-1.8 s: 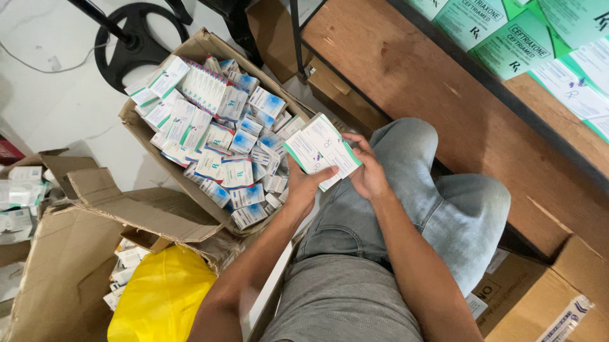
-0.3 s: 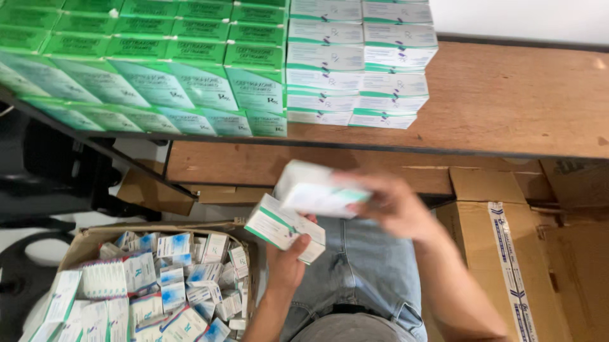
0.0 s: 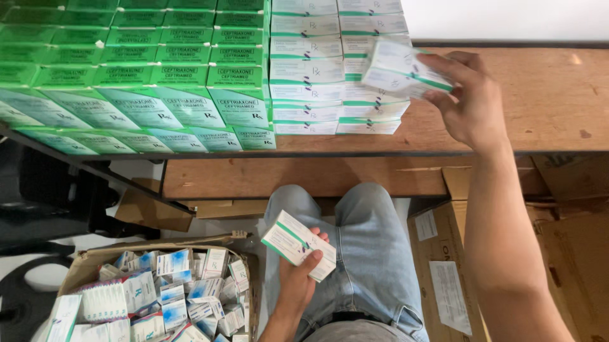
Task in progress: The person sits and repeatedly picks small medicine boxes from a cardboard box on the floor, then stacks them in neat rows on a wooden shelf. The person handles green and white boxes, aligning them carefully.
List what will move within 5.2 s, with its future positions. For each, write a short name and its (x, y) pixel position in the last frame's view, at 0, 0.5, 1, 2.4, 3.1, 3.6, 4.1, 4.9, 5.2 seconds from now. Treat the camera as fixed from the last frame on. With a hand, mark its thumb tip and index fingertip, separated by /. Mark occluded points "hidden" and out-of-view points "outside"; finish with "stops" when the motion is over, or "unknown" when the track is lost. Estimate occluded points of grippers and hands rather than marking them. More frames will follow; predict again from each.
white medicine box with green stripe: (404, 71) (378, 75) (373, 77) (343, 250) (391, 113) (375, 77) (374, 91) stops
white medicine box with green stripe: (299, 245) (297, 250) (295, 248) (314, 263) (319, 254) (320, 259) (321, 257) (321, 205) (331, 207)
left hand: (319, 253)/(313, 231) (314, 255)/(306, 234) (311, 251)/(304, 232) (320, 267)/(329, 243) (326, 262)/(329, 233) (327, 267)/(330, 236) (330, 265)/(331, 236) (298, 205)/(321, 186) (313, 210)/(318, 190)
right hand: (427, 95)/(424, 58) (379, 97)/(410, 62) (398, 93)/(422, 61) (330, 223)/(329, 211) (406, 137)/(418, 95) (377, 96)/(404, 54) (362, 113)/(389, 87) (345, 232)/(343, 187) (354, 229)/(355, 187)

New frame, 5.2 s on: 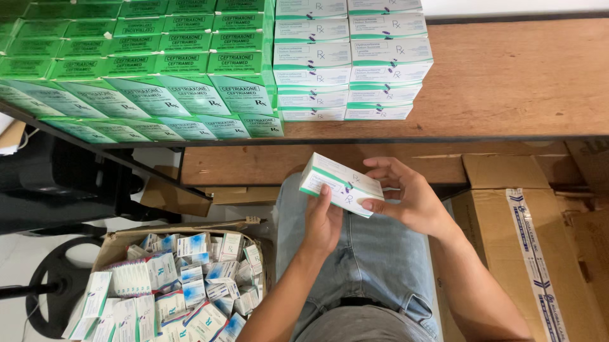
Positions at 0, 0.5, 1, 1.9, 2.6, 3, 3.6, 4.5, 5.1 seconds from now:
white medicine box with green stripe: (342, 185) (348, 176) (356, 169) hidden hidden hidden hidden hidden hidden
white medicine box with green stripe: (126, 321) (126, 321) (126, 321) (126, 321) (126, 321) (126, 321) (126, 321) (122, 341) outside
white medicine box with green stripe: (145, 316) (145, 316) (145, 316) (145, 316) (145, 316) (145, 316) (145, 316) (147, 330) (143, 341)
left hand: (323, 188)/(329, 168) (330, 183)/(313, 161) (342, 183)/(318, 154) (342, 101)/(342, 69) (354, 169)/(315, 126) (267, 302)/(231, 281) (208, 312)/(202, 323) (167, 325)/outside (159, 336)/outside
right hand: (365, 208)/(367, 164) (372, 190)/(372, 155) (390, 184)/(391, 146) outside (349, 120)/(337, 92) (254, 291)/(232, 270) (253, 296)/(251, 288) stops

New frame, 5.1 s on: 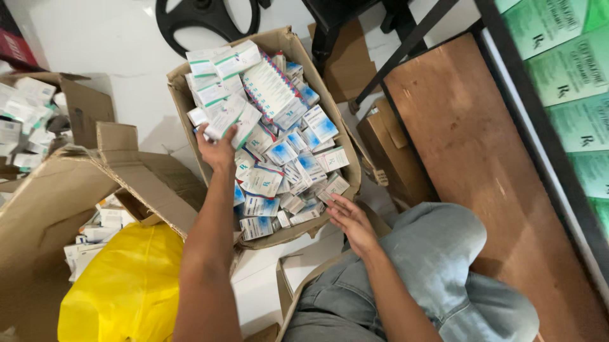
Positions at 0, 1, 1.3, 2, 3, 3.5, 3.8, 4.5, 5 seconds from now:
white medicine box with green stripe: (225, 117) outside outside outside hidden hidden hidden hidden hidden
white medicine box with green stripe: (242, 126) outside outside outside hidden hidden hidden hidden hidden
left hand: (236, 128)/(208, 124) outside outside outside outside outside outside (392, 265)/(385, 234) (253, 139)/(231, 124)
right hand: (334, 211)/(331, 196) outside outside outside outside outside outside (408, 262)/(410, 244) (351, 238)/(354, 215)

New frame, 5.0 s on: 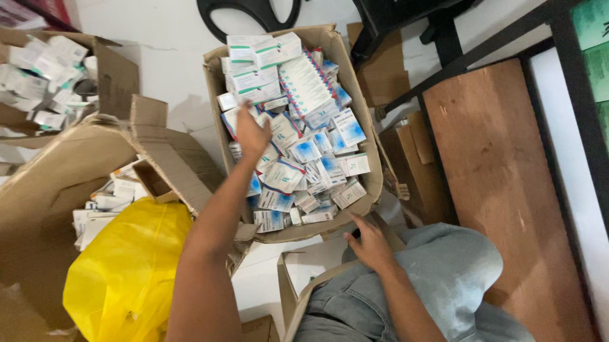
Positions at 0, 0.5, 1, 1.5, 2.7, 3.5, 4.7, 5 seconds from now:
white medicine box with green stripe: (253, 79) (255, 79) (255, 80) (245, 81) outside outside outside outside
white medicine box with green stripe: (259, 93) (264, 94) (263, 96) (259, 94) outside outside hidden hidden
left hand: (266, 119)/(247, 101) (253, 93)/(227, 74) (254, 91)/(227, 69) (250, 98)/(223, 82) outside outside outside outside
right hand: (346, 234)/(352, 212) (344, 230)/(348, 208) (341, 227)/(345, 208) (340, 226)/(345, 205) outside outside outside outside

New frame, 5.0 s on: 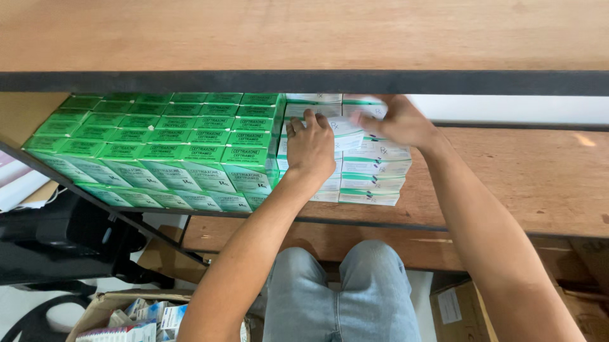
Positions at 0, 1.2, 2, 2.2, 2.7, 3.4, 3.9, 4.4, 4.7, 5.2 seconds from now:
white medicine box with green stripe: (335, 133) (328, 108) stops
white medicine box with green stripe: outside outside outside outside outside outside outside outside outside (273, 310)
white medicine box with green stripe: outside outside outside outside outside outside outside outside outside (307, 321)
left hand: (320, 152)/(314, 117) (333, 165)/(335, 152) outside outside outside outside outside outside outside outside/(277, 297)
right hand: (354, 119)/(356, 94) (352, 143)/(348, 127) outside outside outside outside outside outside outside (307, 333)/(307, 282)

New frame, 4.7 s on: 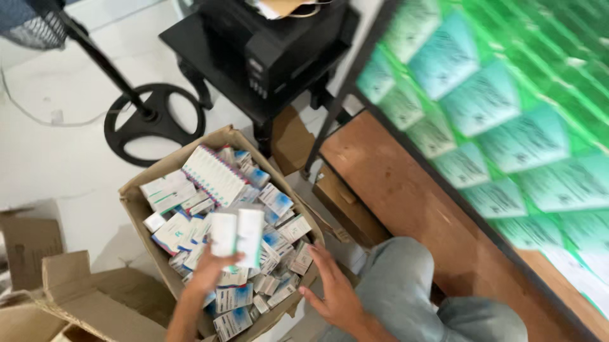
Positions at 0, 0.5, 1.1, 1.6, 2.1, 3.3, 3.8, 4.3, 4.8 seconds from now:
white medicine box with green stripe: (224, 237) outside outside outside outside hidden hidden hidden hidden
white medicine box with green stripe: (249, 237) outside outside outside outside hidden hidden hidden hidden
left hand: (243, 259)/(225, 239) outside/(475, 323) outside outside outside (363, 254)/(356, 240) (348, 245)/(335, 242) (342, 244)/(328, 243) (349, 239)/(336, 237)
right hand: (303, 289)/(311, 253) outside outside outside outside (419, 303)/(418, 291) (375, 266)/(373, 255) (386, 314)/(387, 314) (378, 285)/(375, 278)

